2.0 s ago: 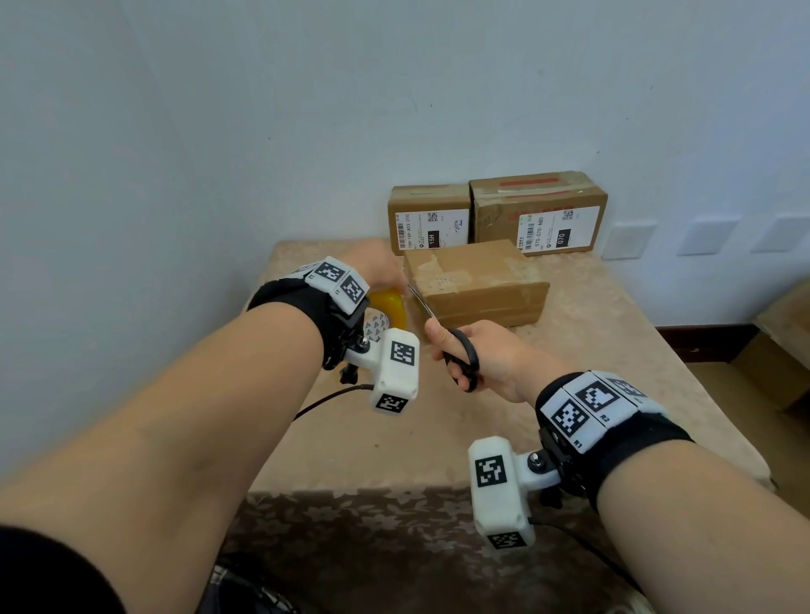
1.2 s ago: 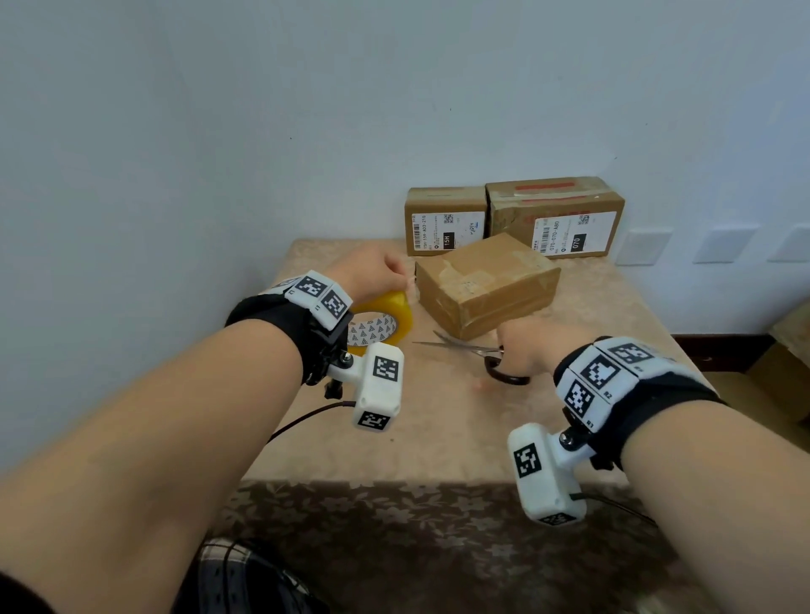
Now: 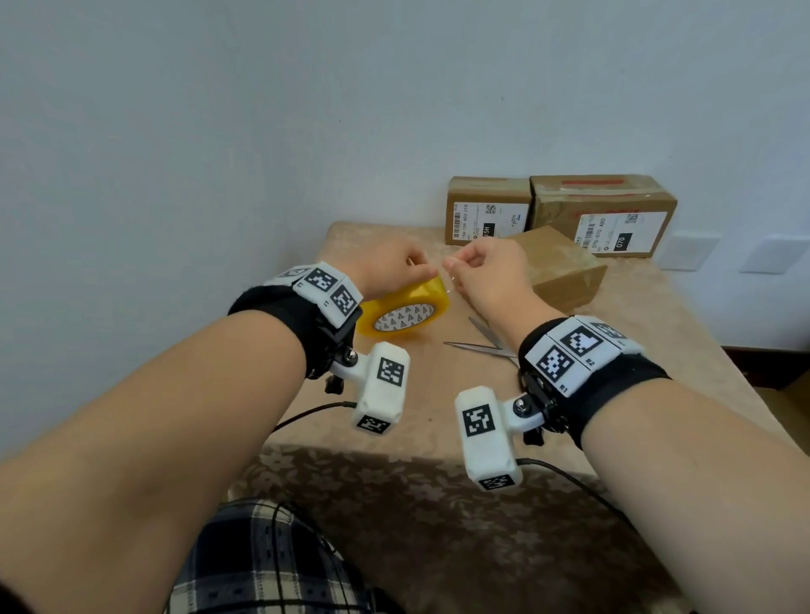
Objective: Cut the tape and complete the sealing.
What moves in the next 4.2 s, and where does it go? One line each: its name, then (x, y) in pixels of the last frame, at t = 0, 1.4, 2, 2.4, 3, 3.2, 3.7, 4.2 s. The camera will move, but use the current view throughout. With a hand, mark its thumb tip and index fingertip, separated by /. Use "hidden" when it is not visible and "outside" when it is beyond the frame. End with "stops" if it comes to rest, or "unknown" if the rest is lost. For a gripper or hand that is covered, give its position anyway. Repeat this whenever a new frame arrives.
yellow tape roll: (404, 310) (346, 291) (380, 301) stops
plain brown cardboard box: (544, 271) (530, 268) (537, 264) (541, 266) (544, 268) (539, 272) (521, 268) (502, 263)
left hand: (439, 267)/(429, 273) (411, 287)/(406, 286) (480, 292)/(512, 267) (448, 287)/(482, 251) (521, 252)/(459, 258) (504, 266)/(479, 275) (493, 237)/(492, 234) (525, 260)/(480, 222)
right hand: (445, 259)/(448, 266) (491, 270)/(500, 280) (499, 300)/(522, 261) (494, 296)/(521, 260) (518, 294)/(523, 287) (529, 301)/(531, 279) (514, 252)/(540, 231) (512, 274)/(508, 231)

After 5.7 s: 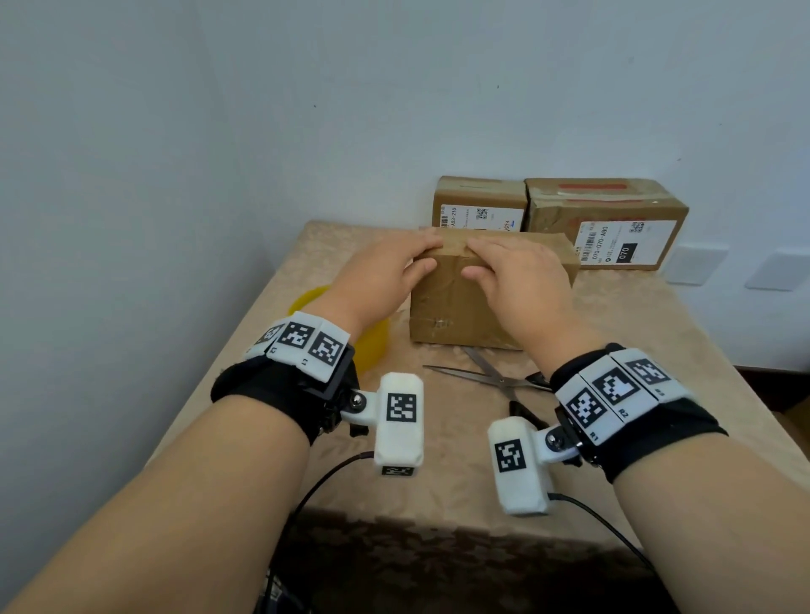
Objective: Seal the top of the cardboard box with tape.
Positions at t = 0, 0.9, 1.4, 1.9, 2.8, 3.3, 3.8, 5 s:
yellow tape roll: (344, 327) (321, 280) (413, 221) (430, 266) (596, 218) (532, 164) (509, 174) (525, 199)
left hand: (431, 261)/(434, 230) (348, 208)/(308, 173) (395, 141)/(368, 147) (386, 196)/(381, 207) (389, 174)/(389, 196) (372, 183)/(369, 196) (394, 226)/(381, 228) (393, 201)/(393, 199)
right hand: (465, 265)/(470, 240) (454, 213)/(450, 194) (412, 222)/(389, 214) (428, 199)/(427, 234) (499, 146)/(563, 172) (460, 154)/(501, 146) (472, 136)/(495, 144) (531, 151)/(552, 176)

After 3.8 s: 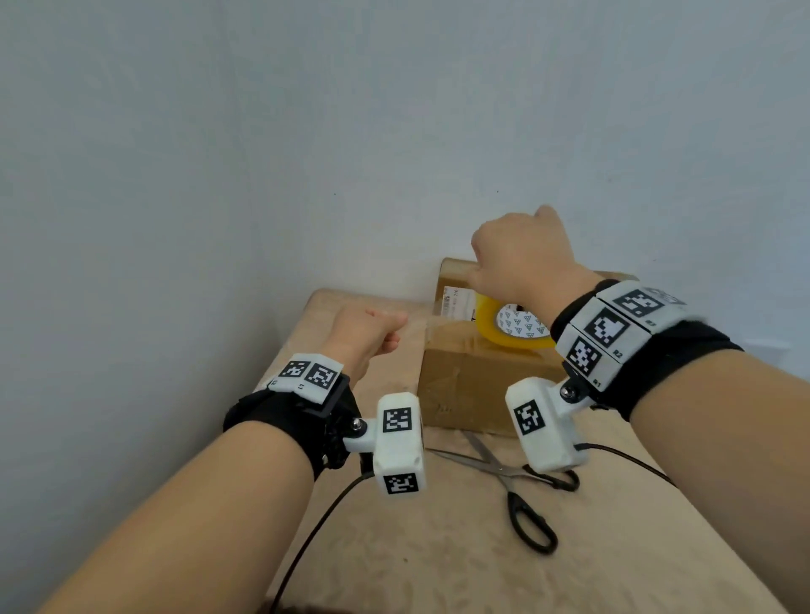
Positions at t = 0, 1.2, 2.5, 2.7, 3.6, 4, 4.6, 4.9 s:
yellow tape roll: (516, 317) (525, 323) (563, 381) (567, 373) (576, 380) (589, 313) (534, 296) (535, 301)
plain brown cardboard box: (487, 376) (487, 376) (480, 353) (486, 333) (488, 363) (496, 370) stops
left hand: (405, 317)/(394, 320) (404, 293)/(405, 292) (434, 298)/(433, 304) (429, 310)/(429, 318) (438, 317)/(440, 325) (427, 264)/(431, 271) (428, 307)/(423, 314) (424, 291)/(419, 297)
right hand: (479, 253)/(499, 265) (528, 263)/(547, 287) (555, 302)/(551, 333) (550, 297)/(564, 322) (550, 299)/(558, 328) (519, 244)/(573, 254) (498, 195)/(540, 237) (505, 217)/(543, 261)

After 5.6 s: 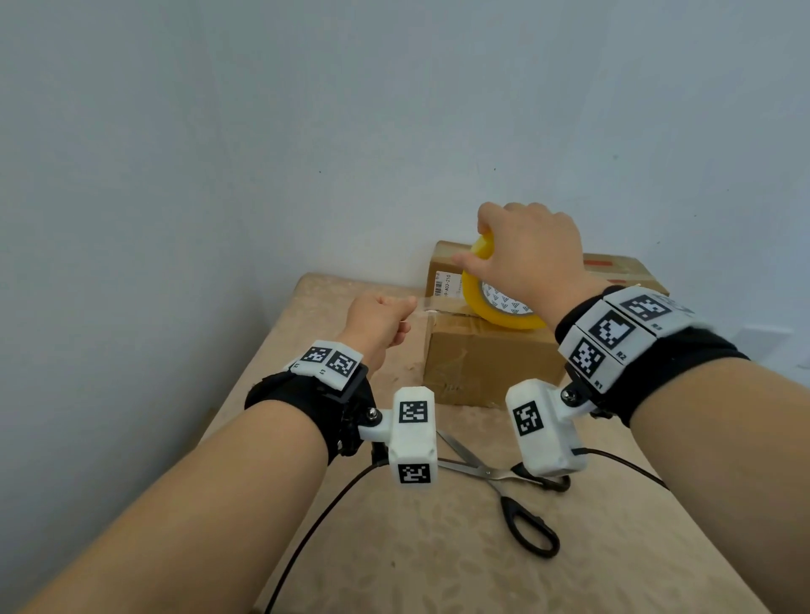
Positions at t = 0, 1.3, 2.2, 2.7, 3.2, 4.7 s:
yellow tape roll: (504, 289) (523, 277) (578, 284) (624, 285) (632, 352) (606, 376)
plain brown cardboard box: (487, 358) (487, 358) (487, 358) (487, 358) (487, 358) (470, 347)
left hand: (414, 297)/(399, 304) (489, 345)/(465, 289) (497, 346)/(479, 295) (494, 348)/(477, 287) (497, 356)/(480, 292) (573, 376)/(548, 312)
right hand: (455, 247)/(484, 230) (495, 222)/(534, 247) (547, 233)/(593, 254) (582, 242)/(636, 259) (592, 312)/(634, 331) (600, 319)/(623, 349)

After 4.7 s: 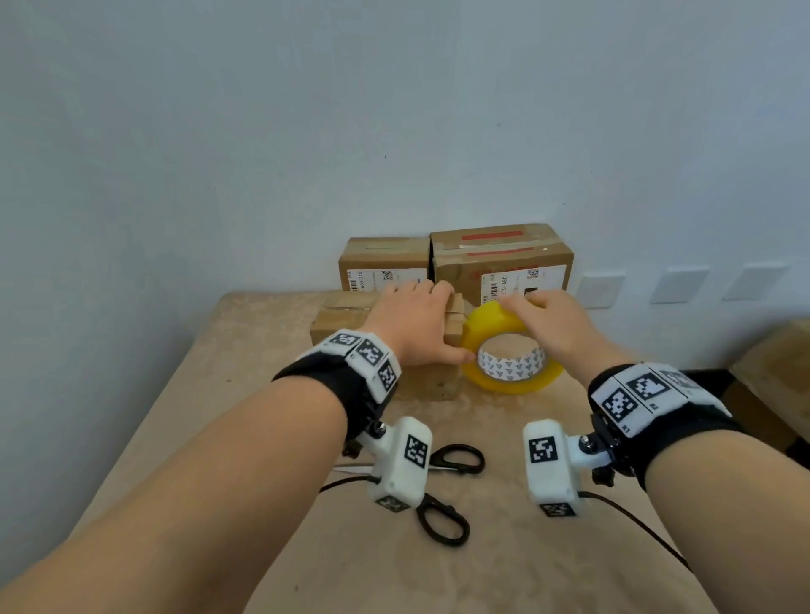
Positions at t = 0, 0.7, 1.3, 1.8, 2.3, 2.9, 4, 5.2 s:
yellow tape roll: (510, 348) (307, 227) (320, 223) (335, 224) (327, 222) (397, 271) (387, 312) (347, 259)
plain brown cardboard box: (390, 342) (311, 340) (289, 343) (297, 342) (296, 342) (292, 343) (284, 344) (332, 358)
left hand: (476, 354)/(451, 294) (293, 287)/(263, 240) (245, 296)/(227, 281) (291, 298)/(261, 265) (297, 308)/(256, 274) (289, 312)/(251, 261) (335, 309)/(333, 241) (262, 333)/(253, 304)
right hand: (496, 293)/(523, 318) (220, 165)/(293, 159) (239, 204)/(303, 158) (258, 179)/(317, 156) (254, 190)/(332, 156) (326, 254)/(388, 226) (386, 261)/(400, 275) (287, 216)/(335, 217)

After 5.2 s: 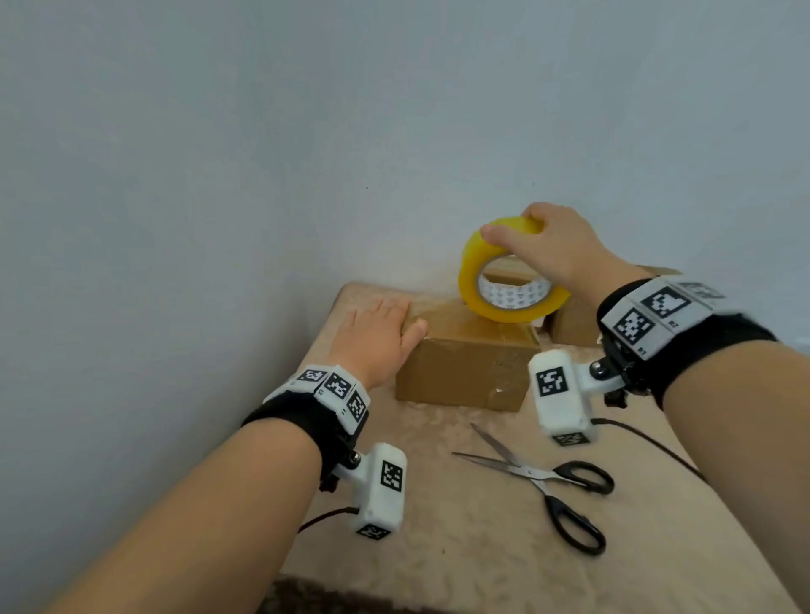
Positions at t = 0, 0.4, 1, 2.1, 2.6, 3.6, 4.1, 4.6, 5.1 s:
yellow tape roll: (513, 271) (570, 298) (578, 307) (585, 396) (550, 412) (539, 425) (540, 421) (422, 395) (397, 404)
plain brown cardboard box: (464, 357) (473, 359) (478, 359) (490, 343) (486, 340) (514, 334) (517, 333) (509, 344) (499, 348)
left hand: (421, 322)/(407, 295) (433, 321)/(421, 290) (492, 348)/(471, 297) (548, 355)/(538, 313) (536, 331)/(503, 333) (515, 318)/(511, 311) (544, 376)/(529, 390) (460, 345)/(453, 354) (452, 366)/(435, 358)
right hand: (487, 226)/(515, 232) (525, 260)/(560, 271) (537, 265)/(578, 274) (562, 339)/(589, 365) (549, 341)/(550, 368) (527, 350)/(525, 314) (529, 348)/(536, 340) (471, 337)/(473, 310) (454, 342)/(475, 308)

